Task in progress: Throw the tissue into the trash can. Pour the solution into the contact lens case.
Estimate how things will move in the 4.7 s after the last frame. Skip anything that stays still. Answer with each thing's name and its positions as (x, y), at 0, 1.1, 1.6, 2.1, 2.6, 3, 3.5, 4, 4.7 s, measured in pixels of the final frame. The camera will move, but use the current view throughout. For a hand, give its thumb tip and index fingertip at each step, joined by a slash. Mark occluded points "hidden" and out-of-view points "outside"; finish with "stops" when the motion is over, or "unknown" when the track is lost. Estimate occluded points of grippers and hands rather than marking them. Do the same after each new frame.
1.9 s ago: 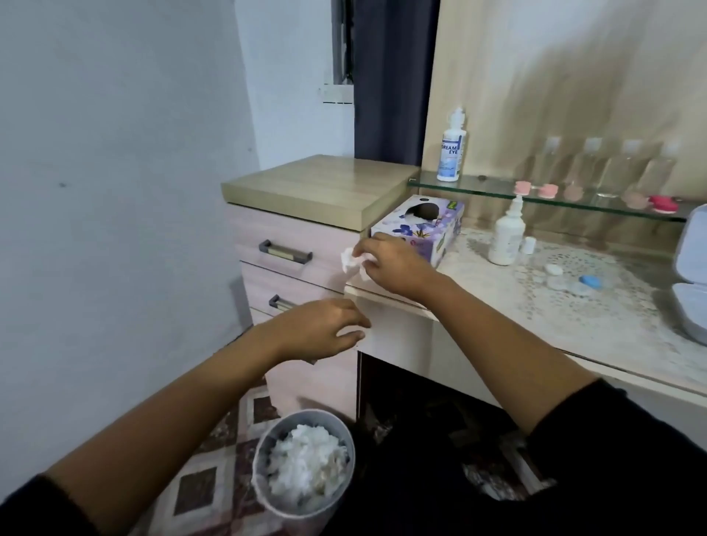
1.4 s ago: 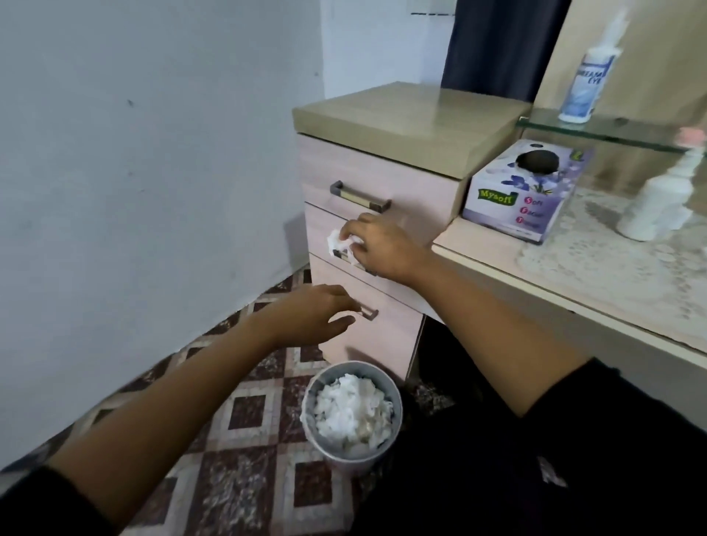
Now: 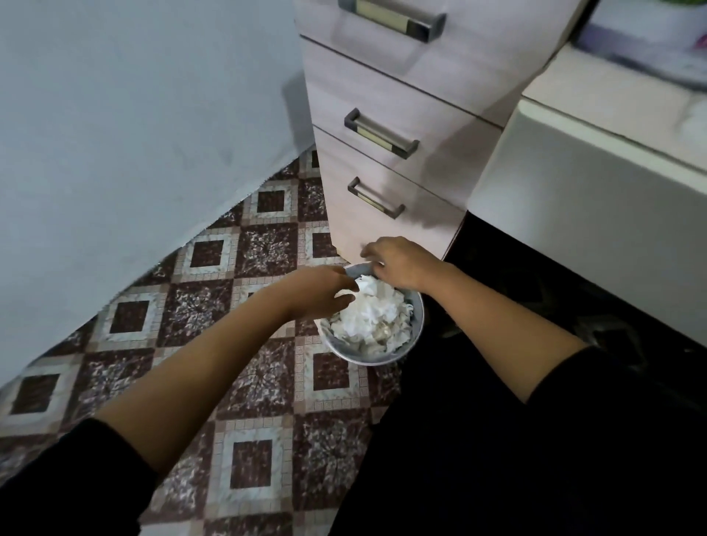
left hand: (355, 294)/(360, 286) (545, 94)/(545, 83) outside outside outside outside outside outside outside
right hand: (372, 260)/(361, 251) outside outside outside outside outside outside outside outside

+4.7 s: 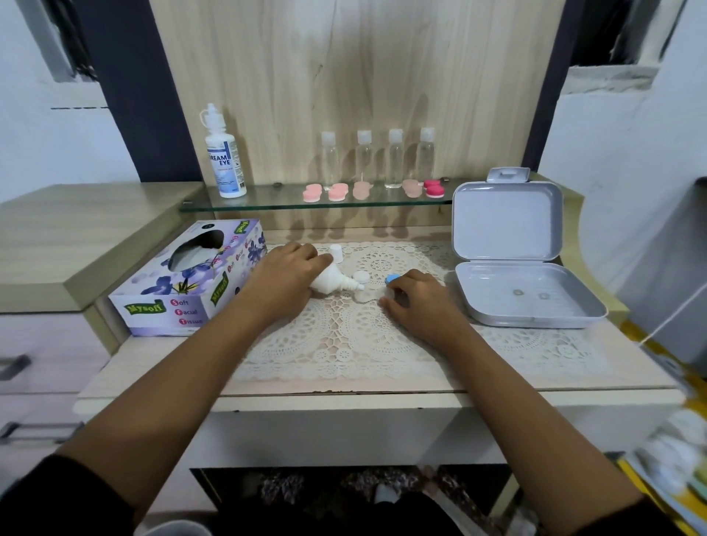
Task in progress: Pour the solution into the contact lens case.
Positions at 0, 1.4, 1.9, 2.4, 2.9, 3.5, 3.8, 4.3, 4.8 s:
small white solution bottle: (329, 279) (333, 278) (350, 275) (353, 274) (353, 274) (351, 273) (329, 248) (301, 247) (301, 249)
left hand: (321, 289)/(327, 253) (313, 295)/(324, 263) (326, 288)/(342, 256) (330, 283)/(347, 256) (328, 284)/(346, 255) (342, 289)/(345, 251) (340, 267)/(327, 235) (324, 257)/(297, 238) (356, 252)/(359, 234)

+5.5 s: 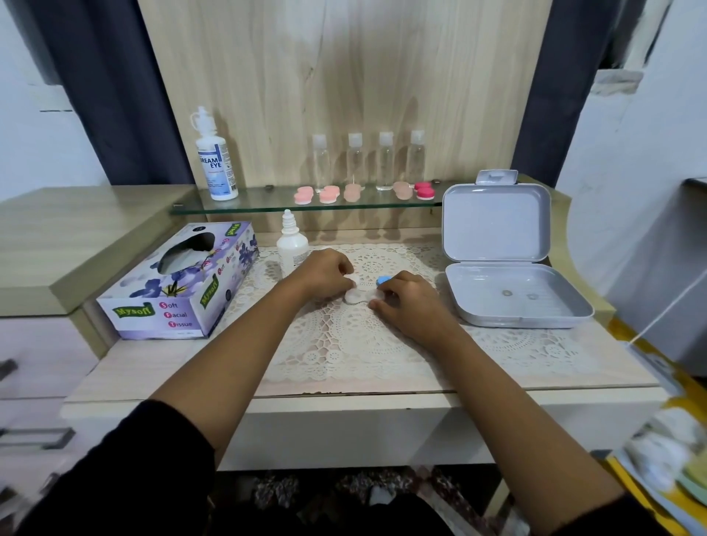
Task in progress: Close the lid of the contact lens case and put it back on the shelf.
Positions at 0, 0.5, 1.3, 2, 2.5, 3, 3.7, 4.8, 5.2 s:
white lens case cap: (351, 279) (351, 288) (353, 294) stops
left hand: (353, 281)/(352, 269) (356, 292)/(357, 279) (359, 297)/(355, 285) (362, 297)/(349, 285) (357, 299)/(355, 286) (361, 300)/(353, 280) (358, 297)/(353, 286) stops
right hand: (370, 298)/(379, 291) (370, 299)/(379, 289) (370, 299)/(378, 292) (370, 298)/(378, 292) (370, 298)/(378, 293) (371, 298)/(377, 290) (370, 298)/(376, 291) (382, 276)/(381, 272) (379, 279)/(374, 270)

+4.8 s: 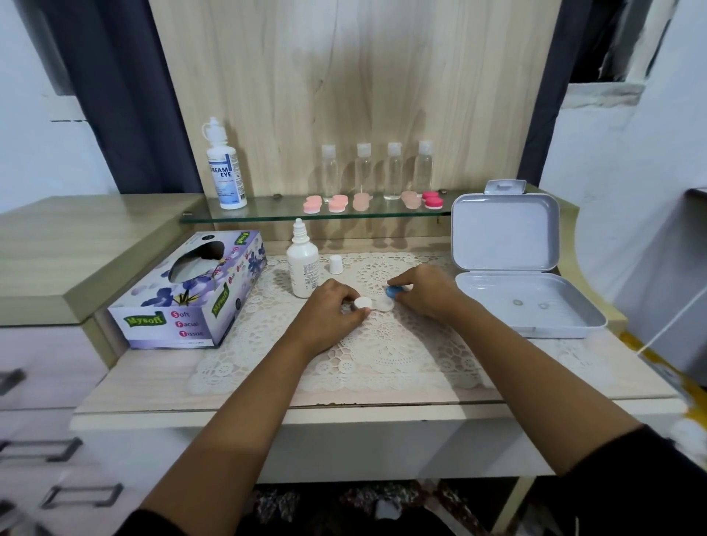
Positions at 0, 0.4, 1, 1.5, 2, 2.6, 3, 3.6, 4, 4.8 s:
blue lens case cap: (393, 291) (388, 291) (381, 301) stops
right hand: (392, 286)/(390, 281) (389, 288)/(384, 279) (384, 303)/(386, 299) (377, 308)/(375, 291) (379, 307)/(376, 291) (381, 301)/(380, 293) (381, 300)/(377, 285) (378, 305)/(384, 297) (382, 302)/(382, 295) (383, 303)/(381, 291)

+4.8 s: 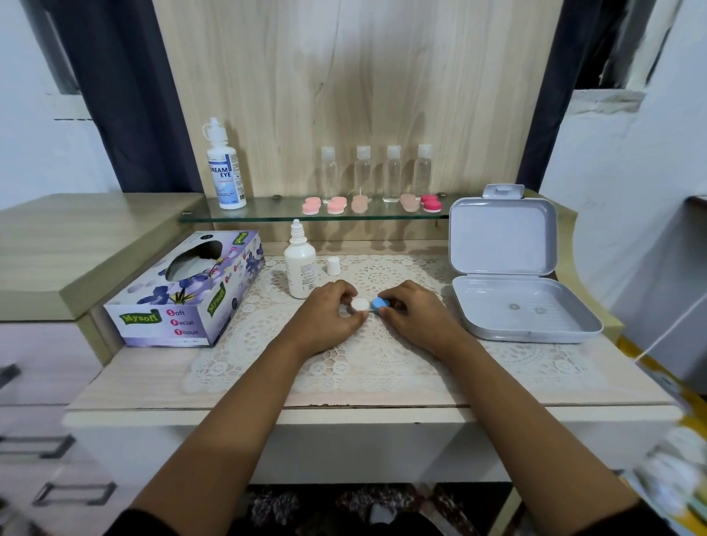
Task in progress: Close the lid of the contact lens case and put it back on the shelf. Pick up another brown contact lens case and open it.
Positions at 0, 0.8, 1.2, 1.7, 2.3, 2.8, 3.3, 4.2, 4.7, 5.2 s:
clear contact lens case for white and blue caps: (369, 305) (361, 267) (387, 199) (387, 204) hidden hidden (386, 204) stops
white lens case cap: (360, 304) (353, 269) (384, 202) (386, 207) hidden hidden (385, 207) stops
blue lens case cap: (379, 303) (369, 264) (391, 194) (388, 200) hidden hidden (387, 200) stops
brown contact lens case: (409, 202) (409, 202) (409, 202) (409, 202) (412, 201) (409, 194) (386, 253) (368, 307) stops
brown lens case cap: hidden hidden hidden hidden hidden hidden (379, 255) (357, 307) stops
brown lens case cap: hidden hidden hidden hidden hidden hidden (393, 248) (377, 305) stops
left hand: (367, 309)/(358, 293) (362, 271)/(355, 267) (392, 201)/(379, 210) (394, 207)/(377, 210) (419, 204)/(398, 202) (418, 194)/(397, 195) (382, 260)/(381, 248) (366, 311)/(365, 301) (363, 309)/(360, 296) (365, 309)/(363, 288)
right hand: (379, 305)/(377, 293) (397, 304)/(398, 314) (399, 304)/(399, 313) (398, 305)/(397, 311) (399, 304)/(398, 311) (399, 305)/(398, 312) (399, 307)/(398, 318) (373, 302)/(373, 297) (370, 305)/(374, 302) (369, 307)/(374, 301)

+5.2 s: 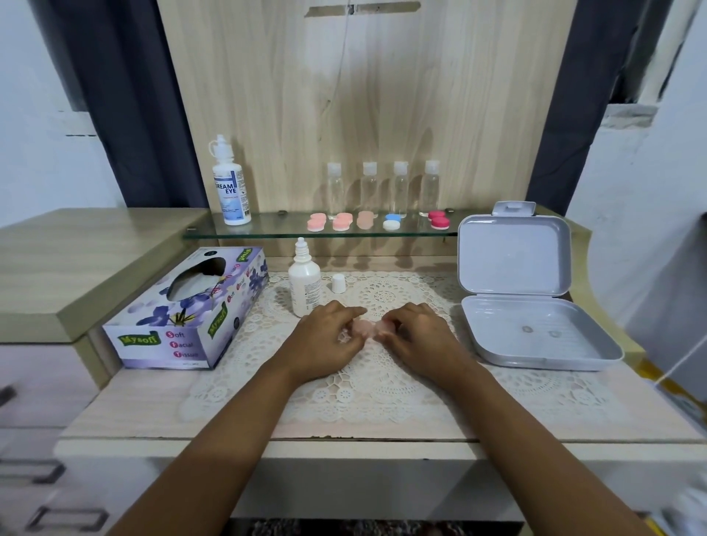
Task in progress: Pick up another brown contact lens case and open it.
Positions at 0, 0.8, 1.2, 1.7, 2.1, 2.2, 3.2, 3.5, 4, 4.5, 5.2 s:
brown lens case cap: (361, 327) (362, 327) (362, 329) (352, 313) (364, 303) (367, 308) stops
left hand: (371, 331)/(368, 308) (372, 329)/(362, 324) (359, 335)/(372, 319) (356, 311)/(354, 304) (361, 303)/(364, 291) (357, 303)/(362, 293) (370, 332)/(365, 318) stops
right hand: (375, 328)/(380, 322) (375, 329)/(380, 321) (376, 329)/(379, 322) (377, 330)/(380, 327) (377, 331)/(381, 323) (377, 330)/(380, 322) (377, 330)/(379, 321) (377, 332)/(372, 319) (378, 331)/(375, 309) stops

